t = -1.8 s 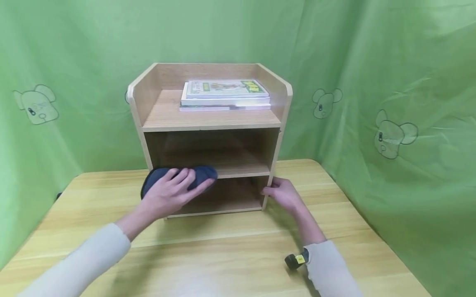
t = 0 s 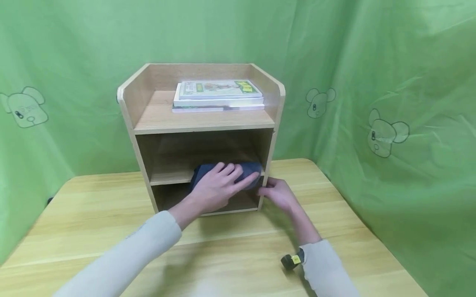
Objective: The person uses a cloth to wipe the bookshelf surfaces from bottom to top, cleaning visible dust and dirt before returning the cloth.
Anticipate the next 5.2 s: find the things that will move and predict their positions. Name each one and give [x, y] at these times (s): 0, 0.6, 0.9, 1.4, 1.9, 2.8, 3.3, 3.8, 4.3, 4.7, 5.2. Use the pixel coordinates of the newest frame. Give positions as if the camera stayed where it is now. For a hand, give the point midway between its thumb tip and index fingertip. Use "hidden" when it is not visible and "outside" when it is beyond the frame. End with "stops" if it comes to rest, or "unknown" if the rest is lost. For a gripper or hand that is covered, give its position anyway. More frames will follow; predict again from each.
dark blue-gray cloth: [226, 176] [169, 181] [166, 183] [178, 201] [156, 223] [167, 218] [223, 211] [230, 210] [208, 212] [170, 216] [172, 216]
left hand: [256, 180] [201, 183] [199, 184] [213, 197] [191, 216] [201, 213] [253, 209] [266, 211] [241, 214] [208, 217] [210, 215]

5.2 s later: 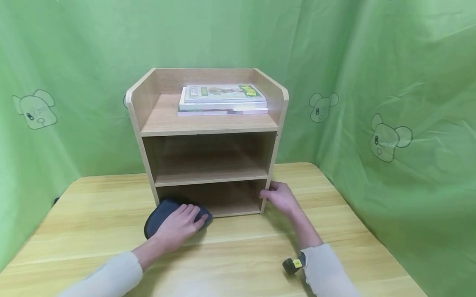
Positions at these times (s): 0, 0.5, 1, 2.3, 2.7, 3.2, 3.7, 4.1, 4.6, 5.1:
dark blue-gray cloth: [176, 217] [223, 214] [227, 214] [188, 219] [221, 230] [224, 230] [219, 231] stops
left hand: [213, 216] [257, 212] [260, 213] [221, 215] [243, 215] [249, 219] [245, 211] [223, 182] [159, 145] [165, 160]

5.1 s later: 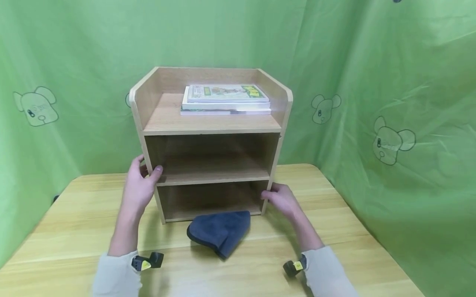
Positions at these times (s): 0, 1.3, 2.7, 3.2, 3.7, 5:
dark blue-gray cloth: [219, 232] [219, 232] [212, 233] [212, 230] [242, 163] hidden
left hand: [167, 159] [174, 171] stops
right hand: [274, 190] [275, 189] [224, 229] [232, 226] [260, 165] unknown

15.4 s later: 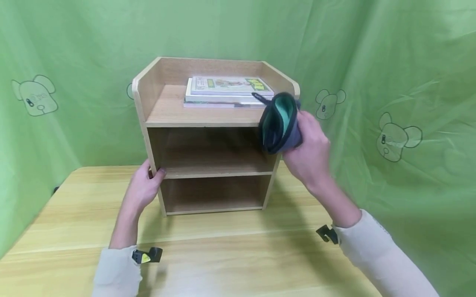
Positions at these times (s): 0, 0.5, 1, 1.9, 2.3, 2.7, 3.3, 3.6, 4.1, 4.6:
dark blue-gray cloth: [280, 123] [271, 167] [268, 184] [266, 189] [276, 165] [286, 131] [331, 79] [325, 88] [308, 88] [312, 100]
right hand: [297, 125] [290, 166] [286, 185] [285, 187] [294, 158] [304, 126] [344, 84] [339, 93] [317, 90] [318, 99]

